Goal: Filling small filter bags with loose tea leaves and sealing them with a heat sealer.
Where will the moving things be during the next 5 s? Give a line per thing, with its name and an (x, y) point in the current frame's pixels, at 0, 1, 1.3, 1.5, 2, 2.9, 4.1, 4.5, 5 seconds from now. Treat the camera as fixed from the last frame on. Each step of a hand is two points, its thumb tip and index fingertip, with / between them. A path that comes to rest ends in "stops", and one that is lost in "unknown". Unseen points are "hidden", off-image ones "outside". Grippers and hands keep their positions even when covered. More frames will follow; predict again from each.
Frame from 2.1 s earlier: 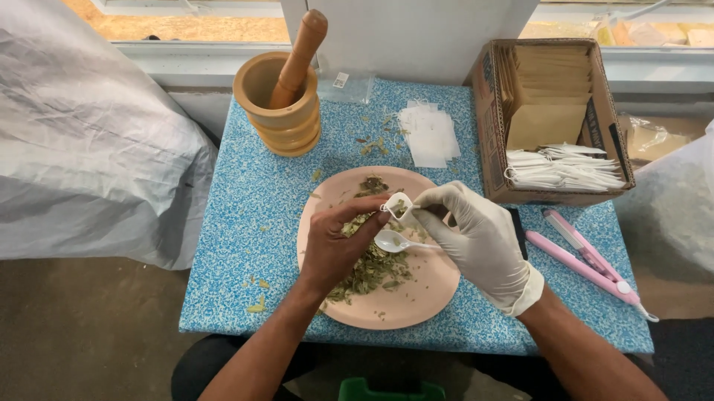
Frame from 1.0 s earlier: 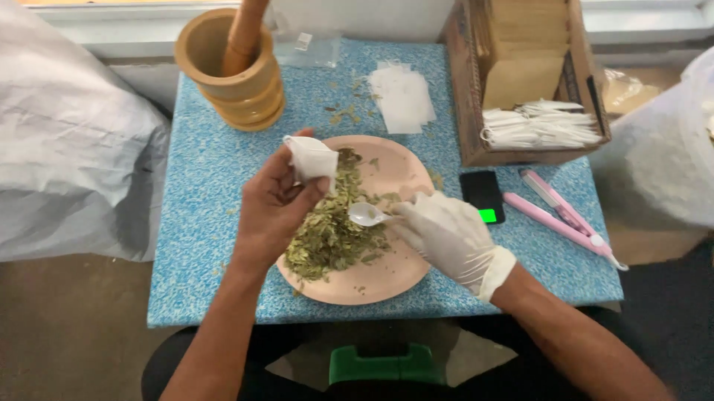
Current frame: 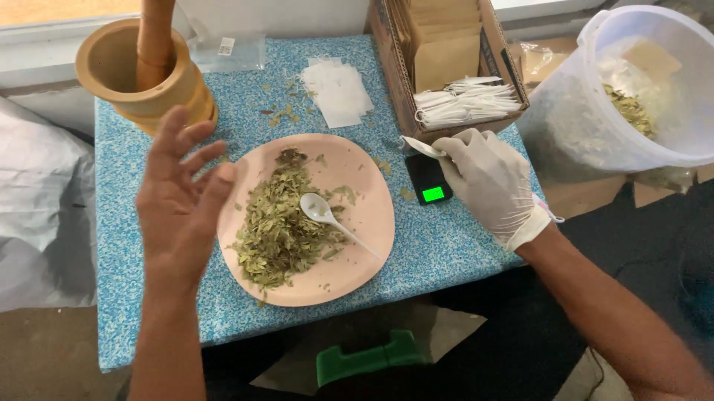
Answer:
small white filter bag: (423, 147) (421, 167) (421, 167) (412, 168) (408, 167) (307, 179) (227, 171) (250, 181) (244, 188)
white plastic spoon: (332, 221) (332, 221) (332, 221) (332, 221) (332, 221) (332, 221) (339, 155) (324, 190) (356, 180)
left hand: (234, 168)/(178, 107) (213, 162)/(210, 138) (210, 144)/(206, 123) (215, 150)/(219, 132) (196, 149)/(196, 131) (340, 197)/(295, 123) (269, 176)/(236, 123) (288, 190)/(257, 134) (282, 197)/(255, 142)
right hand: (442, 147)/(441, 147) (439, 119)/(421, 123) (423, 147)/(406, 137) (410, 160)/(399, 144) (408, 188)/(409, 163) (334, 181)/(344, 173) (352, 153)/(357, 151) (341, 186)/(335, 182) (370, 175)/(364, 172)

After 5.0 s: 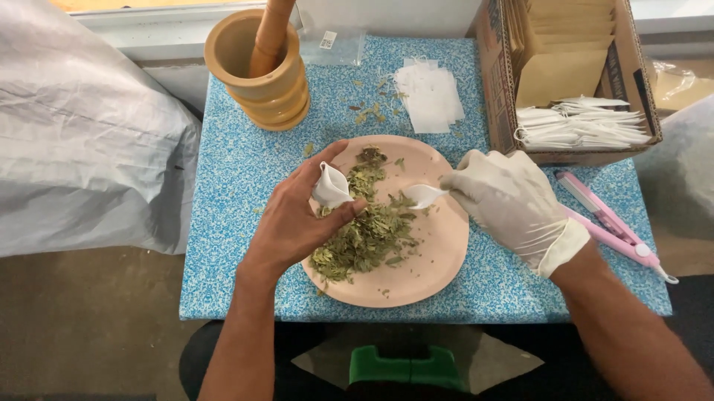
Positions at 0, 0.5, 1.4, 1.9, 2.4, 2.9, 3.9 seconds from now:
small white filter bag: (331, 187) (331, 190) (339, 197) (364, 213) (375, 219) (369, 216) (396, 193)
white plastic spoon: (436, 194) (435, 196) (416, 204) (441, 198) (428, 202) (419, 203) hidden
left hand: (363, 202)/(346, 142) (363, 205)/(345, 144) (371, 218)/(351, 151) (388, 239)/(375, 165) (399, 242)/(389, 186) (394, 238)/(387, 182) (412, 227)/(392, 155)
right hand: (450, 190)/(444, 185) (454, 193)/(452, 192) (425, 201)/(417, 198) (467, 201)/(446, 190) (449, 208)/(438, 194) (446, 209)/(435, 193) (410, 216)/(410, 206)

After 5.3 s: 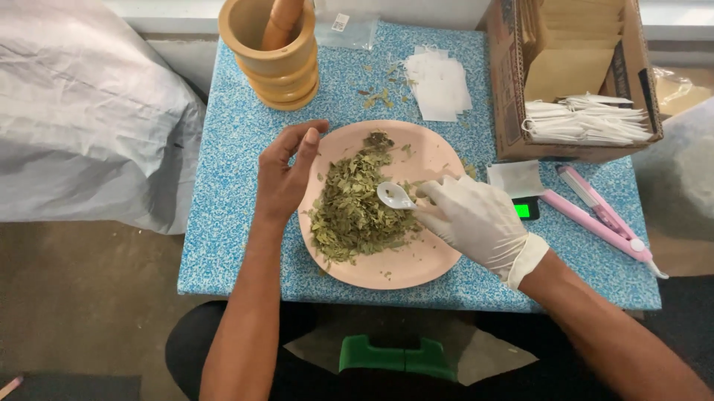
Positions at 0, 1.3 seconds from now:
right hand: (415, 214)/(427, 198) (562, 193)/(566, 180)

